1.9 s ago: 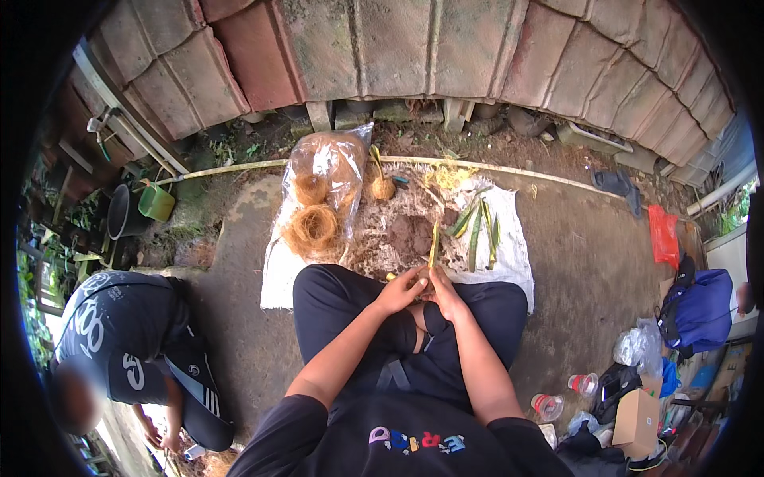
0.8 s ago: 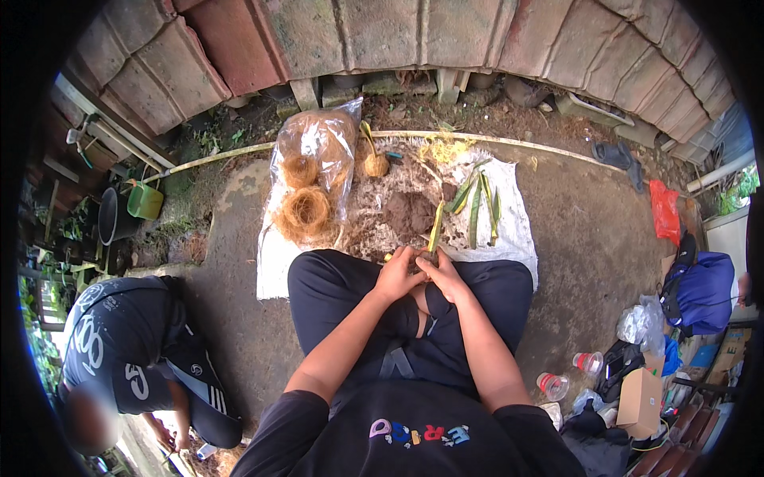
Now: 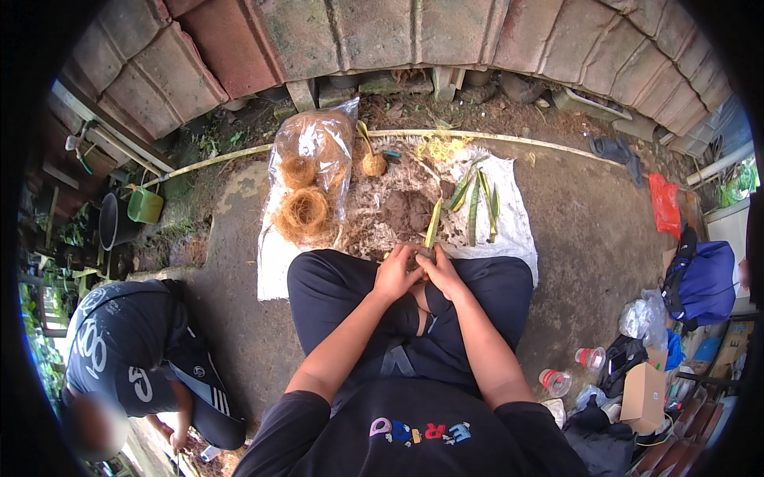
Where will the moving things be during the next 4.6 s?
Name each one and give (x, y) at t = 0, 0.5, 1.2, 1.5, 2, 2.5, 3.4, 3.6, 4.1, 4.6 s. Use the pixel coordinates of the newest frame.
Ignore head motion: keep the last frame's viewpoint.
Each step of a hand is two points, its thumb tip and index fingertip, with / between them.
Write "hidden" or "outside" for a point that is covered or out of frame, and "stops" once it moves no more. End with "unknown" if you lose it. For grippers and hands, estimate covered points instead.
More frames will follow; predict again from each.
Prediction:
left hand: (422, 269)/(417, 249) (423, 272)/(418, 248) (428, 276)/(422, 254) (427, 273)/(422, 252) (414, 253)/(407, 237) (427, 270)/(407, 232) (423, 275)/(421, 245) (422, 275)/(420, 249) (422, 276)/(418, 249) (425, 286)/(415, 236)

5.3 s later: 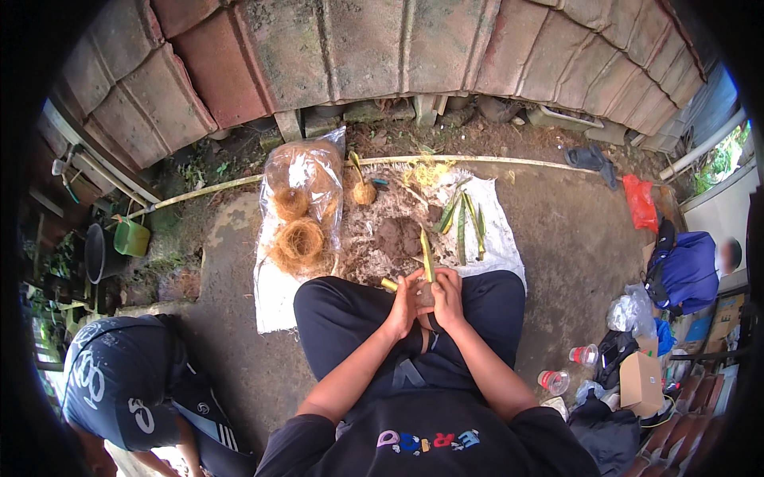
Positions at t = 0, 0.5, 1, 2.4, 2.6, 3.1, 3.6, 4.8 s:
soil ball with snake plant leaf: (425, 290) (401, 283) (410, 290) (412, 288) (408, 286) (403, 282) (405, 287) (405, 278)
left hand: (400, 275)/(424, 273) (380, 269)/(404, 270) (390, 270)/(413, 280) (424, 293)/(412, 278) (415, 289)/(406, 277) (413, 279)/(403, 273) (397, 279)/(401, 278) (413, 280)/(401, 268)
right hand: (430, 287)/(431, 280) (404, 286)/(408, 265) (407, 302)/(417, 281) (424, 285)/(413, 279) (421, 280)/(412, 278) (413, 282)/(401, 278) (407, 285)/(400, 283) (414, 274)/(412, 266)

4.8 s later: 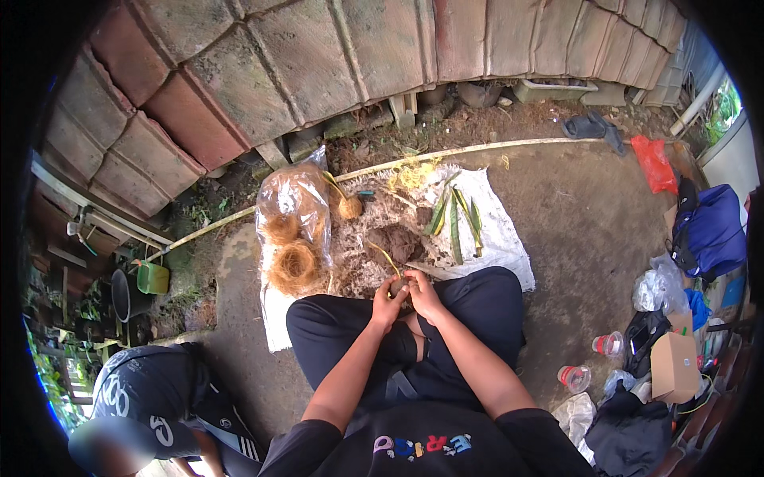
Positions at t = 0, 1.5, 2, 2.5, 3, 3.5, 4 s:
soil ball with snake plant leaf: (399, 286) (403, 300) (402, 296) (401, 296) (386, 297) (376, 295) (391, 295)
left hand: (406, 287)/(396, 276) (398, 292)/(406, 290) (397, 288)/(407, 289) (392, 283)/(401, 281) (353, 289)/(391, 284) (350, 294)/(382, 282) (368, 285)/(391, 285)
right hand: (407, 281)/(405, 273) (401, 309)/(406, 285) (401, 306)/(403, 282) (401, 305)/(404, 276) (388, 314)/(388, 285) (377, 314)/(371, 284) (423, 226)/(426, 207)

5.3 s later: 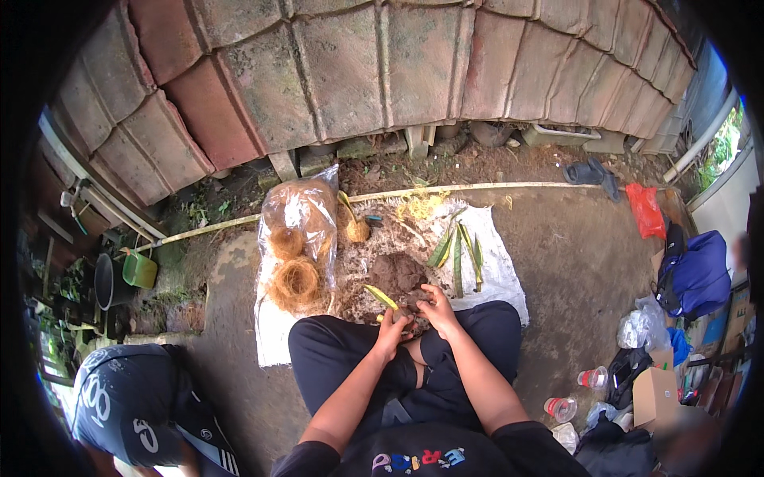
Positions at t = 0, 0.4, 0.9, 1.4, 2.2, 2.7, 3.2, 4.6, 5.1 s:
small clump of dark soil: (421, 297) (412, 305) (409, 310) (406, 322) (410, 318) (409, 312) (407, 311) hidden hidden
left hand: (409, 316)/(404, 308) (405, 319)/(402, 309) (399, 325)/(397, 308) (394, 323)/(397, 315) (393, 320)/(395, 312) (397, 319)/(396, 312) (396, 322)/(394, 313) (388, 312)/(393, 306) (383, 306)/(400, 312)
right hand: (417, 302)/(419, 290) (408, 308)/(413, 298) (406, 312)/(414, 315) (406, 320)/(415, 324) (412, 308)/(421, 327) (415, 299)/(423, 316) (414, 298)/(417, 313) (406, 315)/(400, 306) (412, 311)/(413, 310)

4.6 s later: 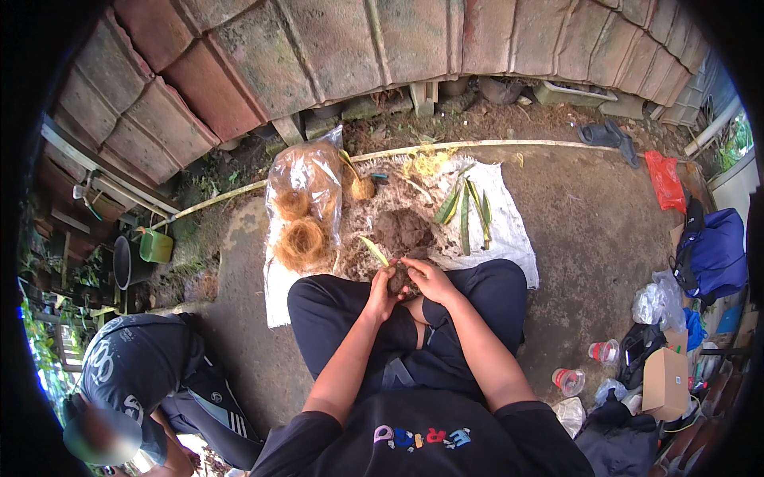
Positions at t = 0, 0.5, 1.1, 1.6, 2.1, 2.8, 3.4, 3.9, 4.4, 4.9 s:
soil ball with snake plant leaf: (398, 275) (401, 277) (400, 280) (410, 280) stops
left hand: (390, 268)/(397, 262) (386, 262)/(405, 268) (377, 259)/(409, 271) (394, 264)/(410, 270) (418, 282)/(411, 269) (404, 280)/(403, 268) stops
right hand: (409, 272)/(404, 262) (416, 267)/(417, 266) (400, 291)/(408, 264) (407, 286)/(412, 277) (417, 273)/(415, 272) (410, 280)/(406, 273) (411, 279)/(413, 269) (415, 278)/(413, 273) (418, 276)/(416, 271) (410, 284)/(415, 273)

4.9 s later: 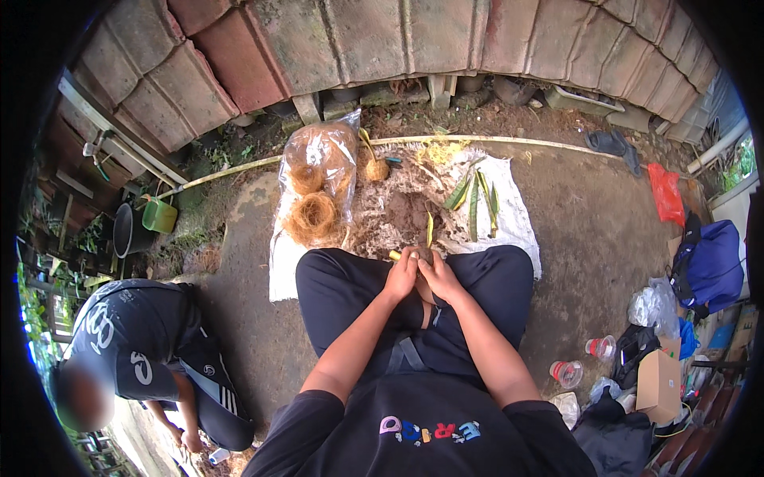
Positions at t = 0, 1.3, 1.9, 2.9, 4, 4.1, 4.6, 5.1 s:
left hand: (412, 254)/(416, 250) (427, 275)/(414, 252) (429, 271)/(414, 240) (410, 259)/(403, 241) (410, 271)/(403, 250) (412, 267)/(405, 248) (406, 256)/(403, 251) (405, 247)/(407, 248)
right hand: (418, 262)/(422, 253) (427, 245)/(426, 248) (428, 248)/(422, 243) (418, 256)/(414, 252) (411, 262)/(411, 256) (413, 259)/(410, 254) (418, 256)/(409, 255) (411, 261)/(419, 250)

